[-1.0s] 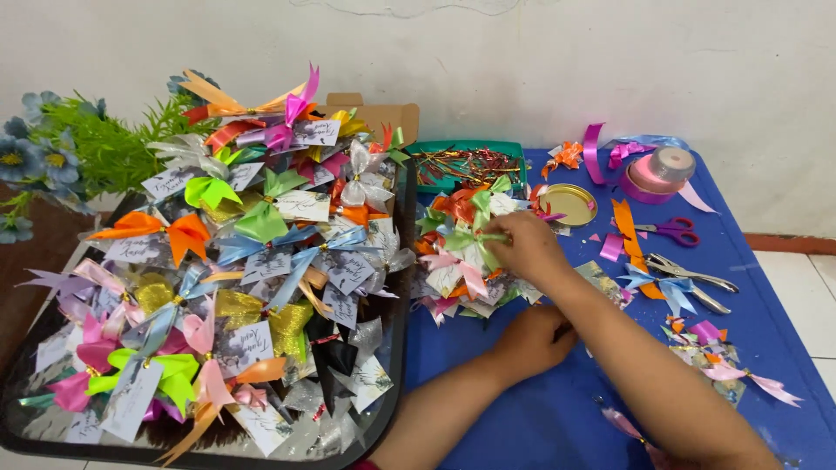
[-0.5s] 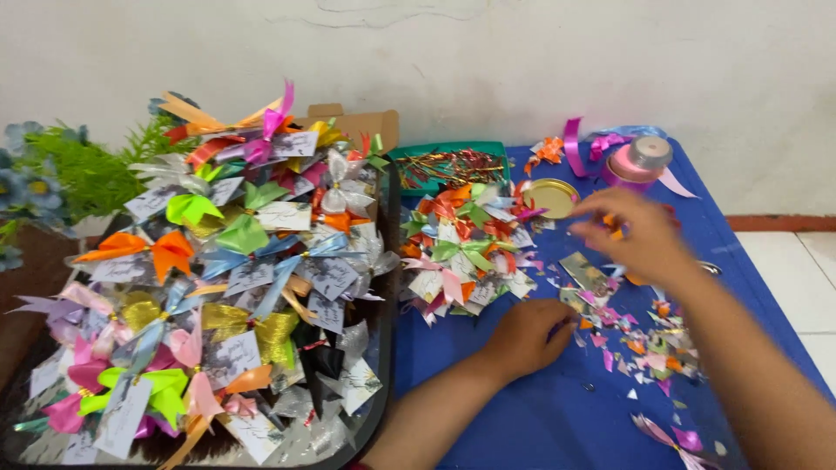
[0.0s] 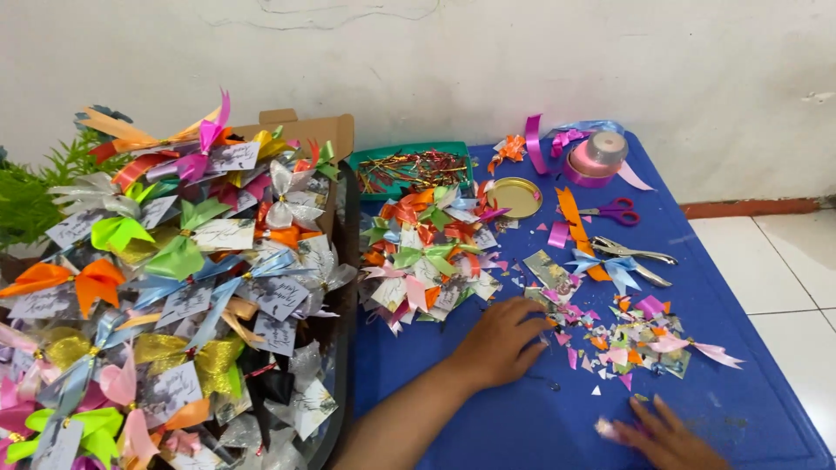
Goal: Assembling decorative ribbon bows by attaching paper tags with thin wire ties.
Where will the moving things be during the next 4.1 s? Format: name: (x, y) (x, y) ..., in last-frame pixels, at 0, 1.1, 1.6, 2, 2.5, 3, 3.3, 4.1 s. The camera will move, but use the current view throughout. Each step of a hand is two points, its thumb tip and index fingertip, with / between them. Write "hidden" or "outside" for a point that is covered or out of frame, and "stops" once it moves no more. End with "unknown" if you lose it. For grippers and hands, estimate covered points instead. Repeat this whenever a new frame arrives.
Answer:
pink and purple ribbon bow: (610, 430) (557, 302) (555, 298) (538, 291) hidden hidden hidden hidden
pile of ribbon and paper scraps: (620, 337) (582, 282) (558, 281) (553, 286) (599, 281) (639, 296) (639, 296) (642, 312)
printed paper tag: (546, 269) (546, 269) (546, 269) (546, 269) (546, 269) (524, 253) (529, 254) (548, 259)
left hand: (540, 347)/(550, 325) (548, 349)/(547, 297) (550, 358)/(543, 297) (557, 370)/(568, 324) (533, 323)/(503, 275) (566, 385)/(571, 331) (567, 405)/(582, 360) (548, 373)/(568, 342)
right hand: (636, 450)/(609, 424) (569, 310)/(556, 302) (571, 305)/(560, 297) (568, 307)/(562, 296) (548, 330)/(548, 292) (546, 252)/(532, 233) (504, 229)/(494, 212) (563, 335)/(558, 302)

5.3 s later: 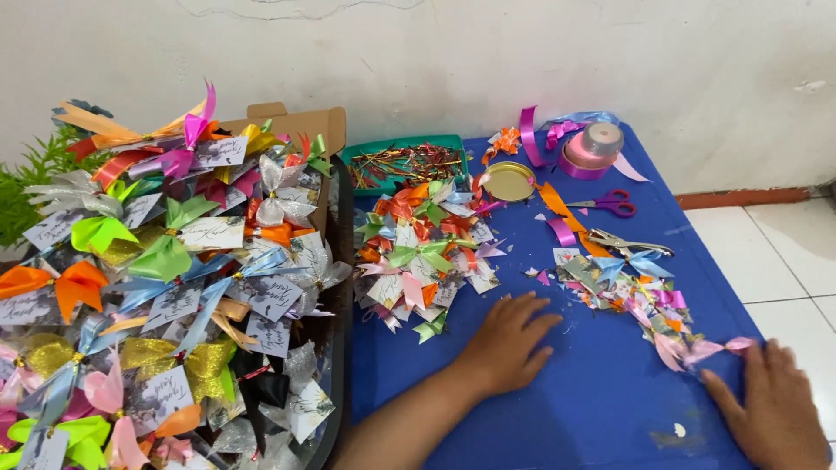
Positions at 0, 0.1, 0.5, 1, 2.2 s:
pale pink ribbon bow: (716, 349) (702, 356) (614, 304) (600, 312) (600, 312)
pile of ribbon and paper scraps: (624, 295) (624, 295) (595, 294) (583, 295) (583, 295)
left hand: (546, 352)/(556, 318) (551, 364)/(562, 328) (550, 363)/(564, 327) (538, 341)/(550, 335) (543, 353)/(549, 323)
right hand: (704, 375)/(753, 347) (685, 364)/(724, 338) (618, 350)/(625, 303) (678, 336)/(681, 333) (619, 349)/(611, 319)

